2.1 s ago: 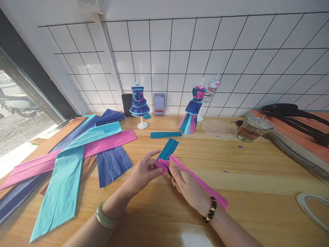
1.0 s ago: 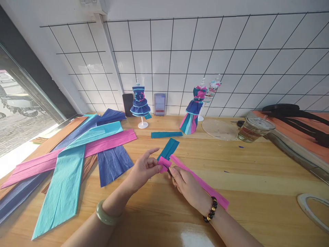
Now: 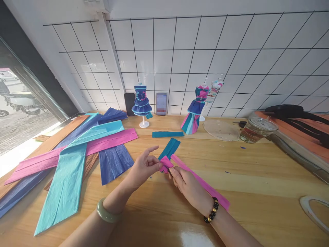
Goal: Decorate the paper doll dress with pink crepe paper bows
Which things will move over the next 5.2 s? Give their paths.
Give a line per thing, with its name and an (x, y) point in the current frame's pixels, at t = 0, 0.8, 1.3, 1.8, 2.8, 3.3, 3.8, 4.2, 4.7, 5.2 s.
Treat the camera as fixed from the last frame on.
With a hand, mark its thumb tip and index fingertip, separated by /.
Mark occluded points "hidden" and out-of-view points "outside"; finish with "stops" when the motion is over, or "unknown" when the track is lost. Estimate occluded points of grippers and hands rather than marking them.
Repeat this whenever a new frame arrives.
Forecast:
left hand: (163, 163)/(159, 148) (165, 167)/(161, 149) (165, 166)/(161, 149) (164, 166)/(161, 149) (162, 161)/(161, 148) (163, 165)/(161, 149) (163, 165)/(161, 149) (167, 174)/(164, 150) (163, 164)/(160, 150) (163, 165)/(159, 148)

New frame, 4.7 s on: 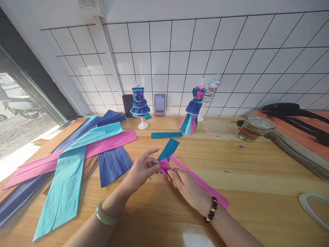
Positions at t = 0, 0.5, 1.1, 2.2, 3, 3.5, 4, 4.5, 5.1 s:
left hand: (162, 165)/(159, 151) (162, 166)/(158, 149) (165, 169)/(160, 151) (167, 171)/(164, 154) (166, 169)/(163, 154) (167, 171)/(163, 154) (168, 170)/(163, 155) stops

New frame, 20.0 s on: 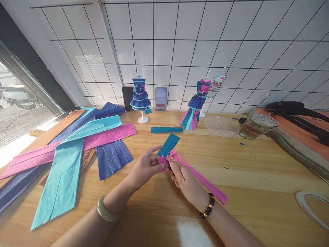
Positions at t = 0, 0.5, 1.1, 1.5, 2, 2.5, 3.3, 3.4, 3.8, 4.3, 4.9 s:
left hand: (167, 165)/(163, 148) (166, 164)/(163, 148) (165, 162)/(161, 146) (163, 159)/(161, 146) (166, 163)/(162, 146) (165, 163)/(162, 146) (163, 161)/(160, 145) (163, 161)/(160, 145) (163, 158)/(161, 145) (165, 162)/(161, 146) (164, 165)/(163, 148)

